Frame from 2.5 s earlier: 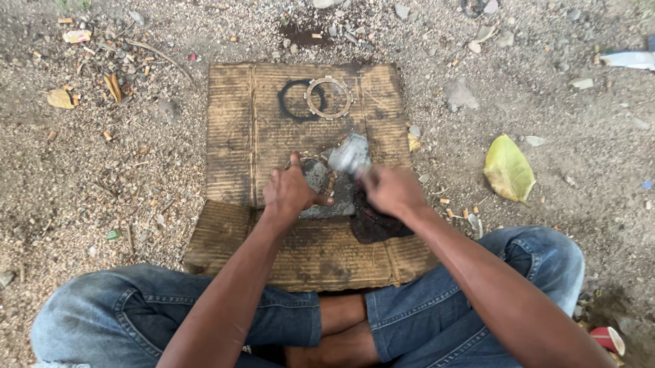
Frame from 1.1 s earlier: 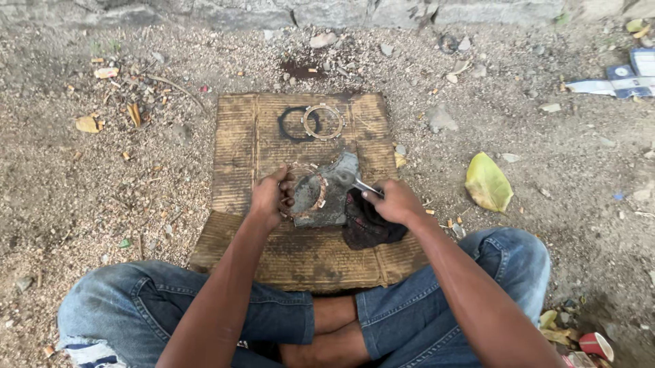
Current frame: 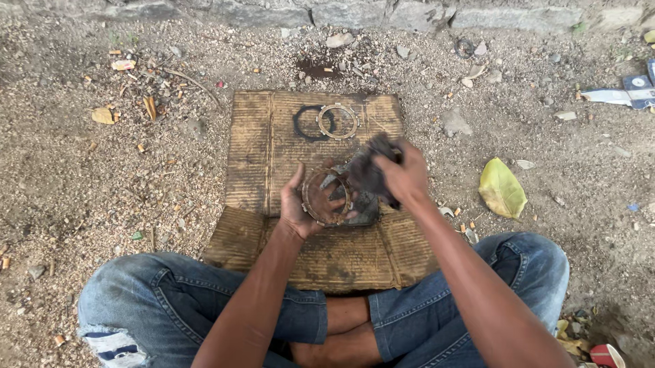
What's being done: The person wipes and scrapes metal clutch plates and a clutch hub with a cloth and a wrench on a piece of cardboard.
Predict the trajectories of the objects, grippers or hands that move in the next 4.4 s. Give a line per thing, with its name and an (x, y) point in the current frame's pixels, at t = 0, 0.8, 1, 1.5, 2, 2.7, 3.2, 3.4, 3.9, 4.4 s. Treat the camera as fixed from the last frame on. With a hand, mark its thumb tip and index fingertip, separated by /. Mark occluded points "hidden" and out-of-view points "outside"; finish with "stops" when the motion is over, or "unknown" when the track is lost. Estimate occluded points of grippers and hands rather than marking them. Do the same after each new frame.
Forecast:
brown toothed clutch plate ring: (326, 196) (320, 187) (315, 185) (322, 188) (326, 207) (323, 184) (327, 188) (320, 184) (320, 188) (321, 190)
black cloth rag: (372, 171) (377, 179) (381, 175) (383, 164) (364, 194) (359, 191) (348, 181) (347, 203) (364, 222) (408, 223)
left hand: (299, 163)/(335, 160) (292, 157)/(324, 154) (288, 154)/(317, 155) (296, 156)/(324, 158) (305, 171)/(336, 164) (295, 157)/(329, 155) (307, 163)/(327, 157) (297, 161)/(321, 158) (296, 163)/(324, 158) (299, 166)/(317, 166)
right hand: (377, 160)/(388, 142) (379, 166)/(382, 175) (392, 165)/(392, 182) (404, 135)/(397, 136) (332, 149)/(343, 150) (361, 170)/(350, 161) (353, 184)/(352, 175) (353, 212)/(351, 203) (366, 209)/(358, 198) (398, 192)/(410, 186)

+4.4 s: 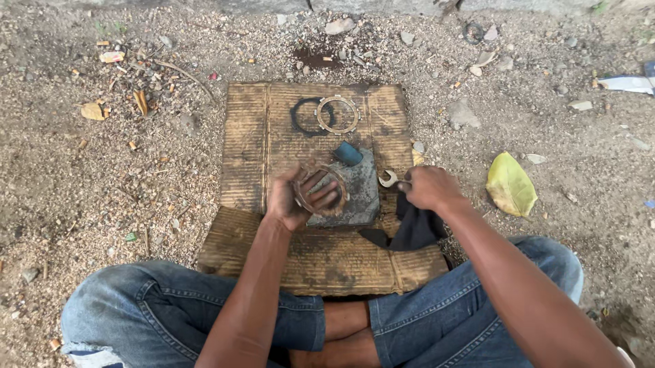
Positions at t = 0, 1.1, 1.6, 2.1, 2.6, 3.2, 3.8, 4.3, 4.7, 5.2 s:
brown toothed clutch plate ring: (319, 190) (284, 172) (284, 172) (312, 190) (317, 196) stops
silver open-ended wrench: (399, 184) (399, 184) (399, 184) (399, 184) (409, 180) (391, 139) (359, 132) (361, 144) (360, 136) (365, 143)
black cloth rag: (411, 225) (375, 194) (327, 171) (398, 218) (410, 191) stops
left hand: (295, 164)/(314, 164) (264, 153)/(263, 153) (262, 151)/(262, 152) (301, 165)/(300, 168) (315, 174)/(303, 179) (320, 172)/(307, 178) stops
right hand: (400, 191)/(413, 184) (368, 179)/(368, 166) (337, 198)/(327, 175) (392, 216)/(386, 217) (410, 204)/(411, 190) (389, 168)/(392, 163) (348, 175)/(352, 171) (348, 182)/(356, 178) (346, 173)/(349, 169) (346, 175)/(353, 167)

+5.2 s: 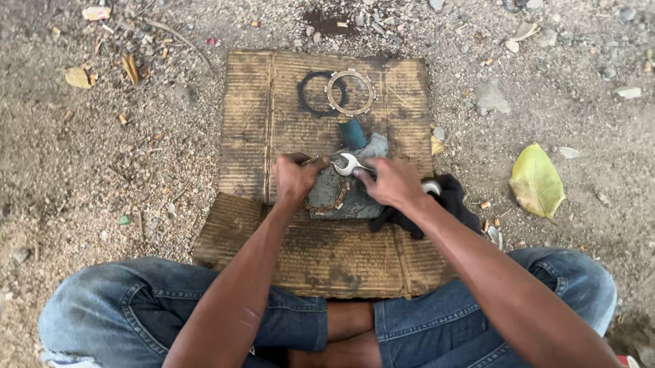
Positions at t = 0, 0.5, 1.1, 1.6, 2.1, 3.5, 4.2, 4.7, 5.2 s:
silver open-ended wrench: (387, 176) (389, 161) (391, 157) (387, 175) (389, 171) (395, 164) (393, 180) (394, 173) (392, 174)
right hand: (356, 167)/(364, 156) (358, 158)/(367, 159) (366, 158)/(372, 160) (360, 176)/(366, 173) (354, 168)/(360, 162) (366, 163)/(371, 163) (358, 177)/(367, 170) (356, 172)/(364, 163) (357, 170)/(365, 163)

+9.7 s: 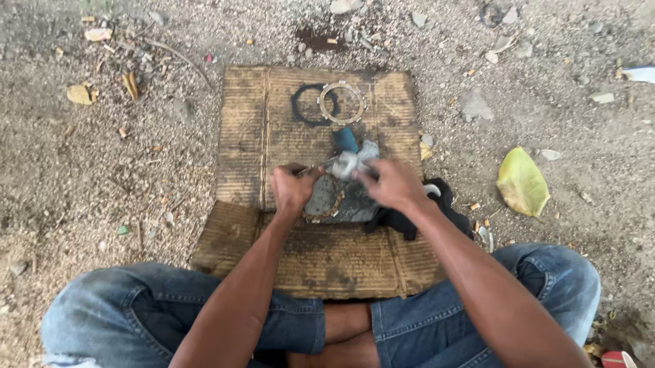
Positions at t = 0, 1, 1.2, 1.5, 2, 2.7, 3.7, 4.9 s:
brown toothed clutch plate ring: (319, 195) (318, 193) (317, 193) (317, 193) (317, 191) (317, 187) (328, 183) (330, 185)
silver open-ended wrench: (387, 178) (388, 182) (389, 193) (389, 196) (389, 199) (420, 177) (412, 180) (412, 180)
small teal sandpaper piece: (345, 140) (345, 140) (345, 140) (345, 140) (345, 140) (345, 140) (347, 125) (357, 186)
left hand: (322, 169)/(302, 168) (318, 167)/(303, 171) (318, 167)/(301, 171) (317, 168)/(302, 171) (318, 166)/(300, 170) (304, 159)/(297, 168) (348, 209)/(310, 157) (349, 216)/(330, 156)
right hand: (352, 177)/(363, 174) (358, 176)/(365, 174) (355, 185)/(368, 182) (355, 184)/(366, 183) (349, 182)/(362, 182) (402, 159)/(410, 164) (339, 139)/(349, 138) (352, 186)/(365, 184)

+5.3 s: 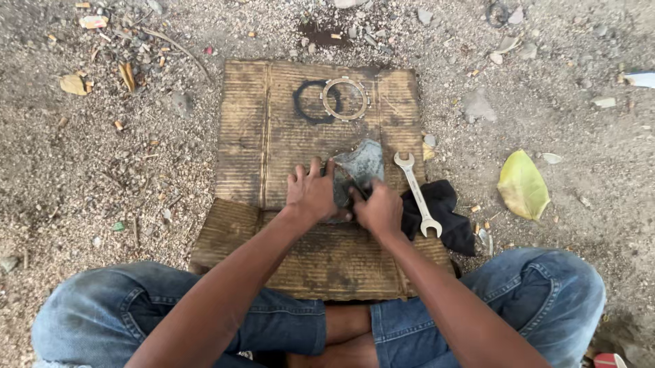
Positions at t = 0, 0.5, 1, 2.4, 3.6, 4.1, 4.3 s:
brown toothed clutch plate ring: (331, 187) (334, 187) (333, 186) (332, 186) (333, 182) (333, 174) (336, 156)
small teal sandpaper piece: (359, 190) (364, 175) (375, 183) (347, 190) (369, 168) (367, 163) (363, 159)
left hand: (349, 220)/(328, 158) (352, 218)/(331, 157) (345, 222)/(338, 158) (336, 219)/(336, 155) (338, 220)/(341, 155) (327, 140)/(338, 146) (301, 131)/(345, 137)
right hand: (351, 191)/(369, 194) (353, 181)/(370, 177) (378, 188)/(369, 176) (363, 199)/(350, 191) (371, 182)/(366, 173) (352, 177)/(357, 172) (352, 164)/(359, 160)

